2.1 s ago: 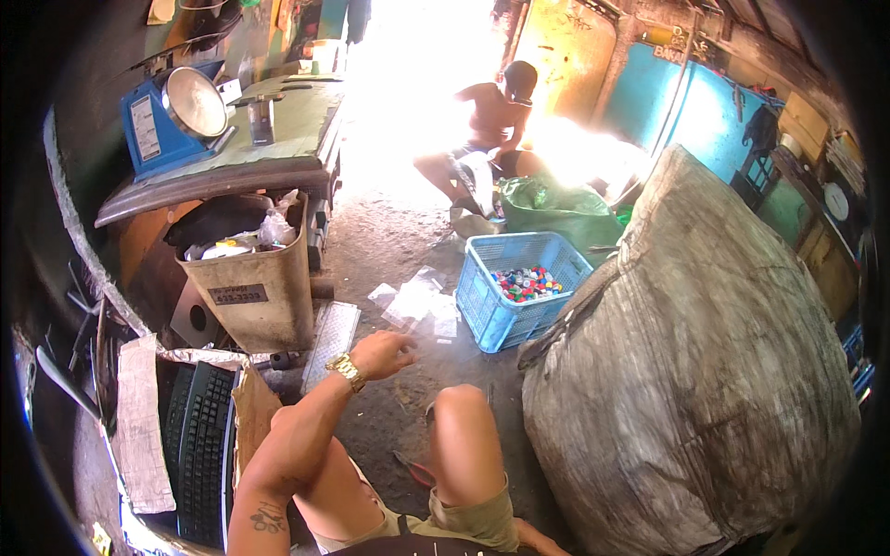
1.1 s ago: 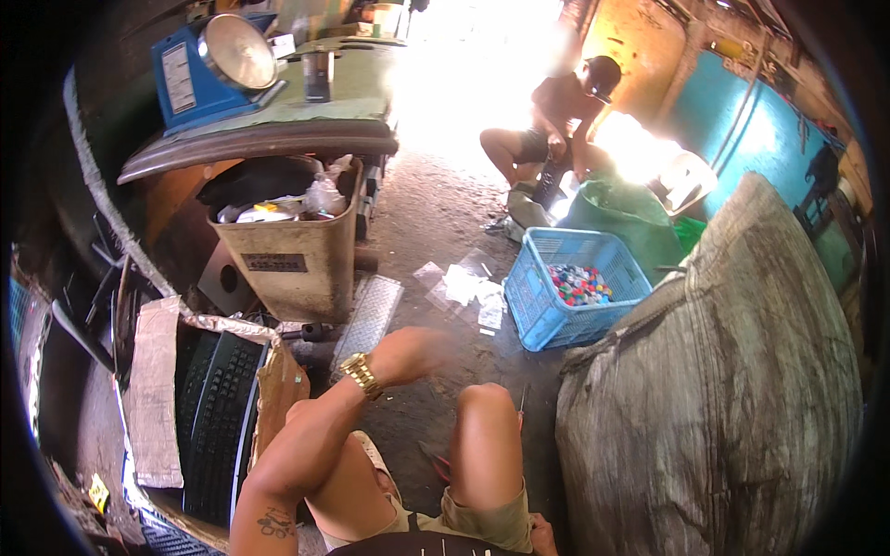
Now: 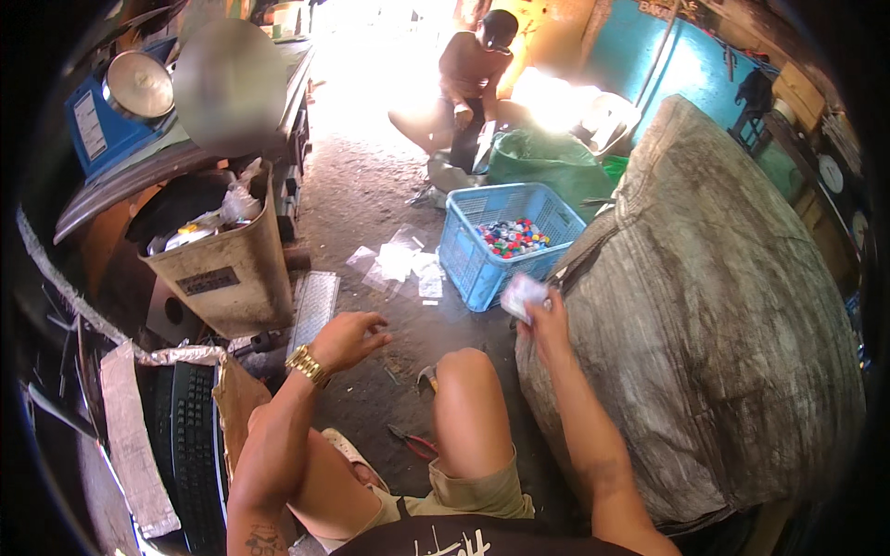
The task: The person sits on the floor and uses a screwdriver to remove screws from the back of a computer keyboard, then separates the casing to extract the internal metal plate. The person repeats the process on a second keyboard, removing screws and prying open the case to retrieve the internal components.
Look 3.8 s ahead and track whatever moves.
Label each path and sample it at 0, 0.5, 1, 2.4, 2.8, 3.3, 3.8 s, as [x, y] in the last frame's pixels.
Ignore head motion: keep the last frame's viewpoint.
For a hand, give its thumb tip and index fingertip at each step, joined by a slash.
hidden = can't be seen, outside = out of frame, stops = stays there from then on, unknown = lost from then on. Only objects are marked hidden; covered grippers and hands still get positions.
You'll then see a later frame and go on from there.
folded banknote: [523, 295] [496, 196] [481, 223] stops
left hand: [389, 339]/[383, 326] [362, 340]/[354, 326] [358, 335]/[348, 325] [371, 345]/[362, 330] stops
right hand: [529, 306]/[530, 293] [488, 213]/[492, 194] [484, 220]/[485, 218] [476, 234]/[479, 222] stops

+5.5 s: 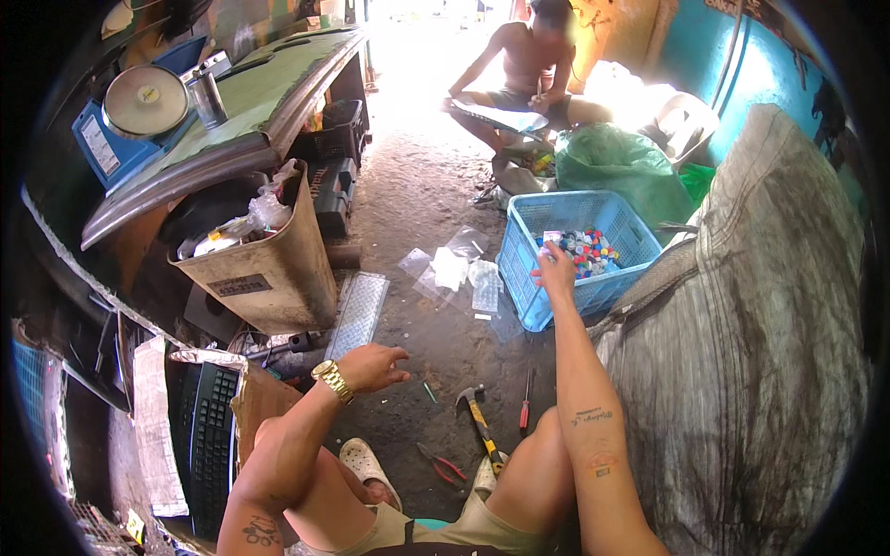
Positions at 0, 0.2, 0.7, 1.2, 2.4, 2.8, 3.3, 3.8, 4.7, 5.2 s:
folded banknote: [551, 242] [552, 242] [548, 241] [548, 241] [552, 239] [562, 246] [556, 260] [560, 251] [547, 253] [548, 252]
left hand: [407, 376]/[404, 356] [409, 379]/[403, 359] [407, 374]/[403, 354] [408, 374]/[404, 352] [403, 368]/[400, 350] [335, 325]/[332, 313] [309, 346]/[305, 333] [309, 350]/[305, 336] [317, 354]/[313, 340] [319, 355]/[316, 341]
right hand: [541, 253]/[546, 239] [541, 255]/[548, 241] [539, 253]/[544, 240] [538, 253]/[543, 240] [540, 252]/[546, 239] [555, 256]/[558, 246] [566, 257]/[574, 248] [565, 262]/[572, 250] [553, 262]/[560, 248] [554, 261]/[555, 247]

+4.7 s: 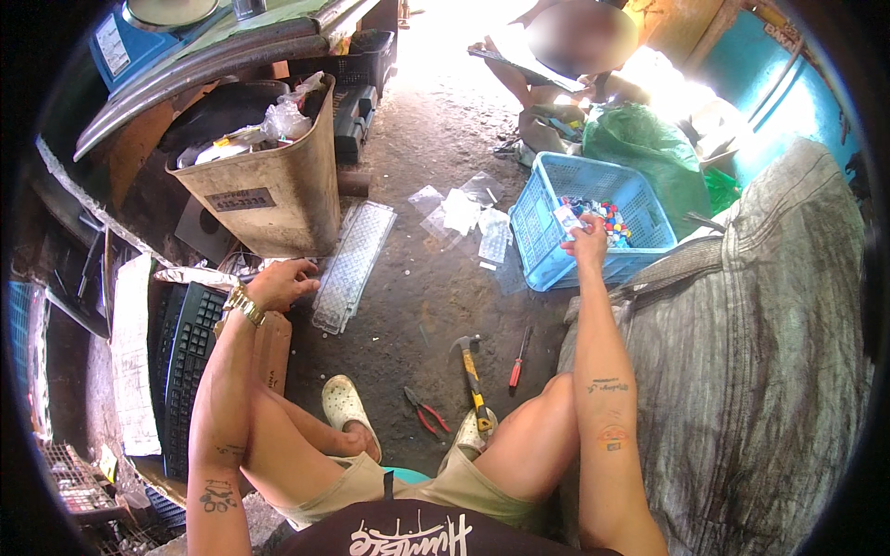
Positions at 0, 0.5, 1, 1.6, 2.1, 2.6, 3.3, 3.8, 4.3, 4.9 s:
folded banknote: [567, 218] [569, 217] [570, 216] [568, 216] [568, 215] [575, 215] [575, 192] [573, 140] hidden hidden
opened black keyboard with plastic membrane: [526, 68] [526, 68] [526, 68] [526, 68] [526, 68] [526, 68] [471, 115] [337, 261] [232, 285] [242, 481]
left hand: [315, 285]/[311, 270] [316, 287]/[314, 271] [320, 285]/[315, 272] [319, 286]/[317, 269] [320, 286]/[317, 269] [473, 182]/[465, 196] [406, 139]/[402, 137] [258, 318]/[248, 304] [281, 343]/[258, 320] [259, 427]/[274, 366]
right hand: [572, 228]/[580, 216] [574, 227]/[577, 214] [574, 226]/[581, 217] [572, 224]/[579, 217] [573, 224]/[580, 217] [579, 224]/[585, 219] [580, 200]/[585, 195] [583, 141]/[586, 138] [562, 125]/[579, 124] [359, 320]/[356, 304]

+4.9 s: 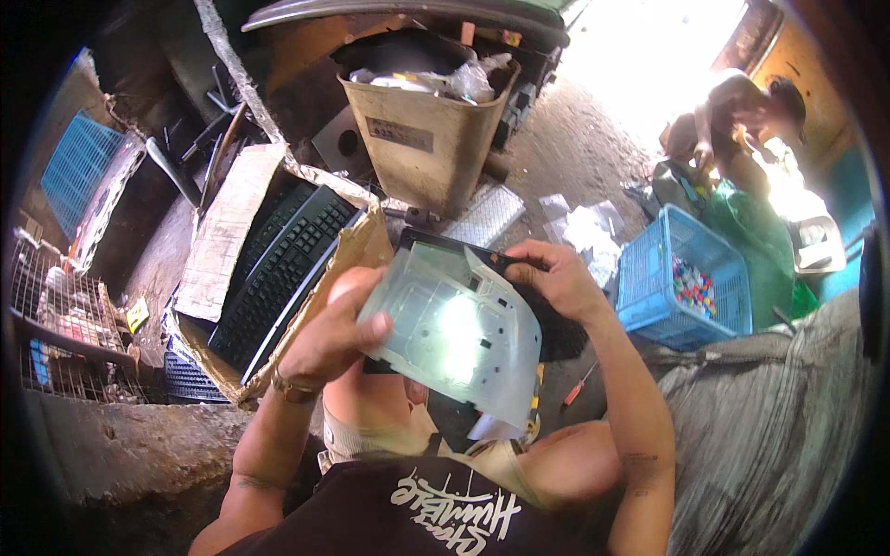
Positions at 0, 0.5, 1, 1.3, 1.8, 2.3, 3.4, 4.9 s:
opened black keyboard with plastic membrane: [466, 327] [467, 342] [488, 294] [489, 285] stops
red-handled screwdriver: [577, 388] [577, 388] [579, 386] [568, 387] [499, 294] [499, 305] [495, 304] [508, 297]
left hand: [393, 320]/[415, 278] [429, 315]/[431, 300] [442, 290]/[432, 283] [429, 254]/[431, 278] [430, 279]/[433, 262] [431, 260]/[424, 263] [440, 262]/[432, 262] [435, 271]/[434, 258]
right hand: [502, 273]/[498, 261] [563, 308]/[563, 310] [561, 389]/[573, 386] [566, 382]/[566, 389] [510, 315]/[506, 295] [500, 331]/[498, 317] [506, 320]/[488, 318] [517, 317]/[524, 295]

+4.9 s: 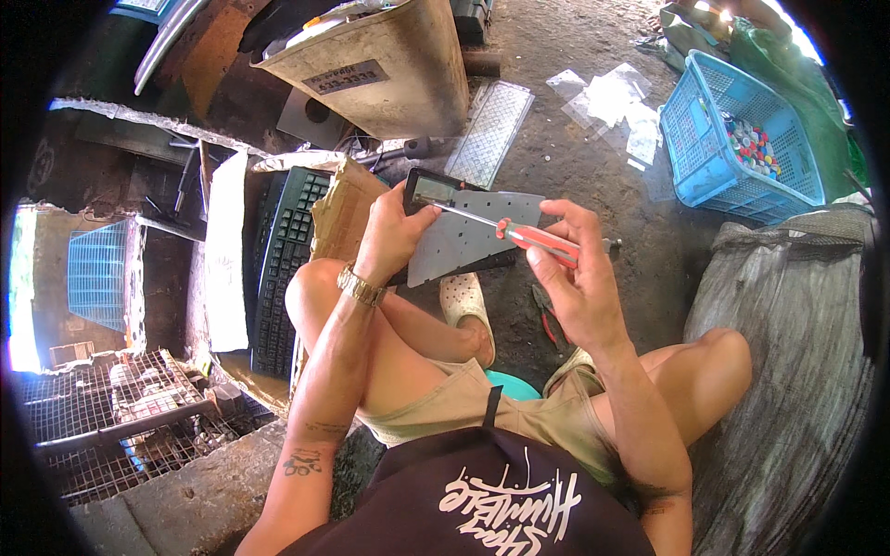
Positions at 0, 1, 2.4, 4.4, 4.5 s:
opened black keyboard with plastic membrane: [466, 228] [463, 230] [462, 226] [491, 227] [491, 227]
left hand: [437, 208]/[433, 193] [437, 211]/[433, 196] [433, 210]/[431, 197] [497, 255]/[499, 180] [497, 253]/[497, 178]
right hand: [541, 242]/[544, 207] [550, 240]/[550, 215] [537, 251]/[538, 221] [495, 234]/[501, 233] [497, 236]/[501, 232]

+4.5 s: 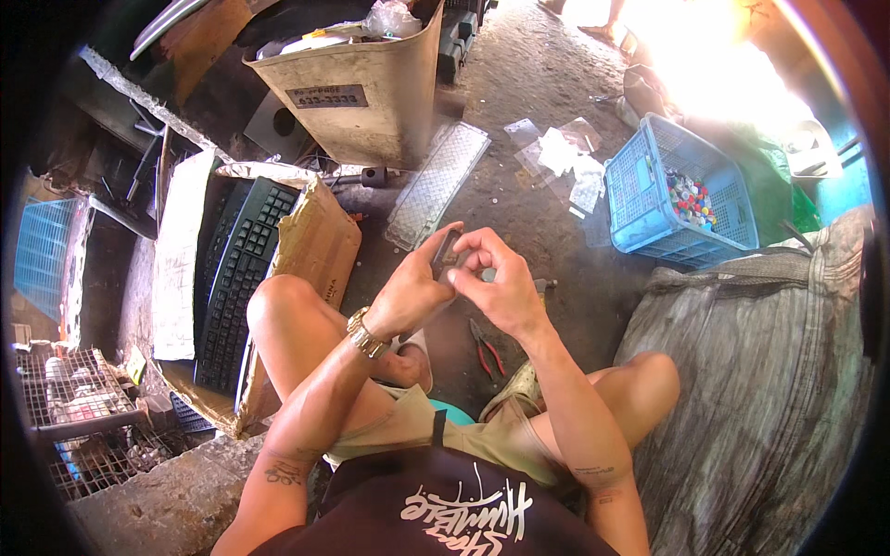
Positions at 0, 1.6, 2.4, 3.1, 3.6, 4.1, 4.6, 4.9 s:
opened black keyboard with plastic membrane: [449, 256] [413, 263] [414, 263] [415, 258] [426, 261] [430, 258] [427, 256] [422, 254]
red-handled screwdriver: hidden [479, 251] [479, 257] [466, 266] [474, 290] [473, 292] [484, 271] [483, 263]
left hand: [452, 280]/[459, 212] [390, 244]/[394, 206] [394, 249]/[398, 211] [392, 246]/[398, 204] [401, 256]/[416, 212] [407, 252]/[427, 208] [407, 245]/[416, 203] [402, 246]/[411, 203]
right hand: [456, 264]/[459, 261] [502, 263]/[495, 252] [505, 269]/[499, 260] [487, 285]/[489, 285] [498, 296]/[471, 284] [478, 291]/[473, 272] [515, 267]/[496, 254] [525, 248]/[517, 252]

